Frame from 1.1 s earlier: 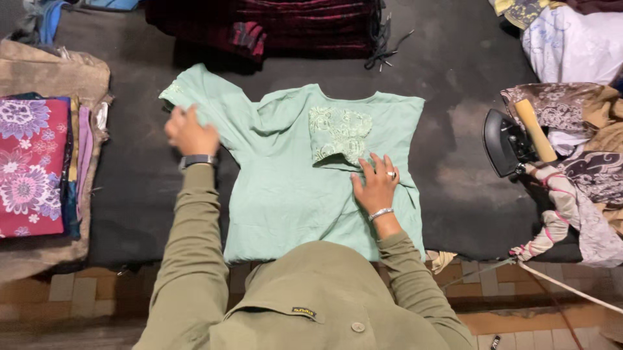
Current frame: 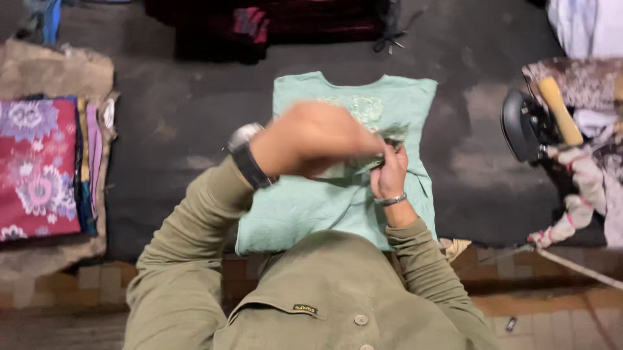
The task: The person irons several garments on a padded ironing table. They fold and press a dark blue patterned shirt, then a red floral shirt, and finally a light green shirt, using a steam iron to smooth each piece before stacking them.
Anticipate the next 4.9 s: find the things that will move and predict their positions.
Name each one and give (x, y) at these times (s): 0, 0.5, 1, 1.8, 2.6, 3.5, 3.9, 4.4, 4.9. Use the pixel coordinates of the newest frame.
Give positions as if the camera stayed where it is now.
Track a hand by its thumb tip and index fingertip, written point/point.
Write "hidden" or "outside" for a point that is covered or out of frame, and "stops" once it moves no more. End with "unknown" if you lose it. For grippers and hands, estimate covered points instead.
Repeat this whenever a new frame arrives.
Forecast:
light green embroidered shirt: (336, 185) (345, 160) (347, 171) (347, 154) (350, 157) (363, 147) (363, 147) (363, 147) (337, 151)
black steam iron with wooden handle: (534, 122) (534, 122) (534, 122) (564, 112) (353, 122) (407, 103) (523, 62) (507, 88) (507, 88)
left hand: (350, 146)/(370, 142) (288, 97)/(296, 90) (283, 90)/(281, 79) (324, 149)/(312, 149) (277, 165)/(270, 174) (245, 173)/(243, 182) (280, 176)/(278, 182) (267, 254)/(259, 251) (272, 234)/(264, 239)
right hand: (386, 140)/(390, 124) (438, 136)/(435, 119) (427, 154)/(443, 143) (569, 134)/outside (363, 118)/(366, 104) (417, 103)/(422, 95) (546, 66)/(553, 51) (512, 129)/(523, 119) (412, 235)/(425, 233)

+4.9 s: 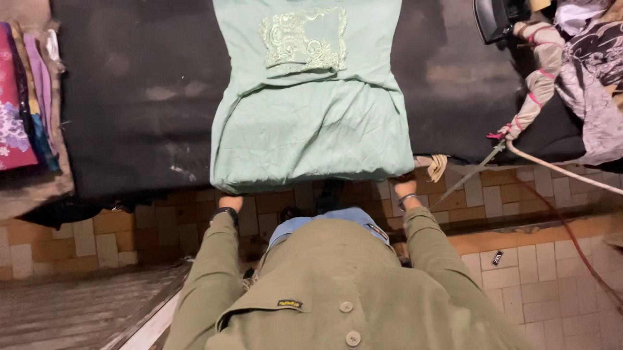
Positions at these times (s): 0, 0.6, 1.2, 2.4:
light green embroidered shirt: (310, 97) (311, 108) (312, 119) (311, 99)
left hand: (246, 190)/(238, 195) (240, 203)/(235, 205) (191, 159)/(209, 153) (192, 182)/(193, 171)
right hand: (389, 183)/(402, 180) (372, 202)/(384, 195) (444, 139)/(439, 135) (438, 149)/(446, 144)

